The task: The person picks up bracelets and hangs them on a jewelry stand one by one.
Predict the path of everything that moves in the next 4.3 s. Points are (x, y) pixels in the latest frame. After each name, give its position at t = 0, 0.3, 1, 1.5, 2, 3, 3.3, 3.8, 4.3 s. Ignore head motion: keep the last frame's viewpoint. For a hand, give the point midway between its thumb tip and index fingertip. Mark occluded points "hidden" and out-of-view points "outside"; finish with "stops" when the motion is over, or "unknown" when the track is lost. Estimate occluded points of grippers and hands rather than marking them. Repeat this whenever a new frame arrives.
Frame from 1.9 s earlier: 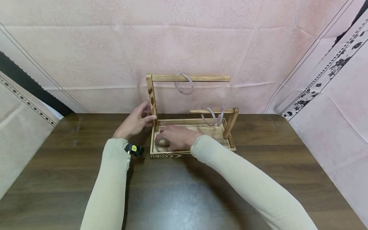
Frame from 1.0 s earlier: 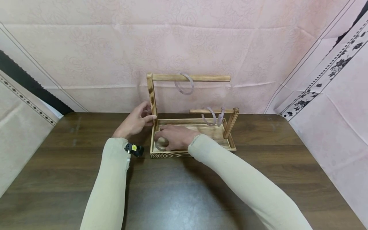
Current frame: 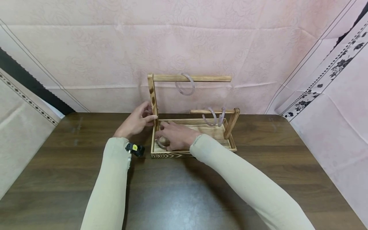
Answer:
translucent pale lilac bangle bracelet: (163, 142) (164, 142) (164, 142) (166, 140) (167, 138) (170, 135) (172, 135) (174, 134) (177, 132)
right hand: (161, 144) (161, 144) (160, 144) (161, 142) (162, 141) (163, 141) (165, 140) (167, 138) (170, 137)

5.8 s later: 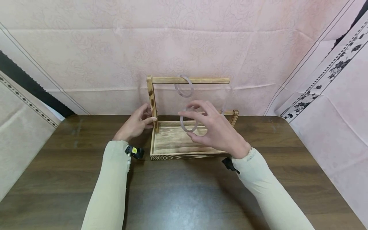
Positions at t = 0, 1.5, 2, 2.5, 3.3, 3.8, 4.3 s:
translucent pale lilac bangle bracelet: (189, 120) (208, 104) (215, 98) (221, 94) (227, 93) stops
right hand: (182, 124) (202, 104) (208, 98) (215, 93) (219, 91) stops

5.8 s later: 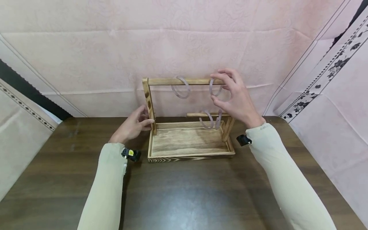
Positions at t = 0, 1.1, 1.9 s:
translucent pale lilac bangle bracelet: (216, 87) (206, 89) (204, 91)
right hand: (211, 87) (200, 91) (197, 91)

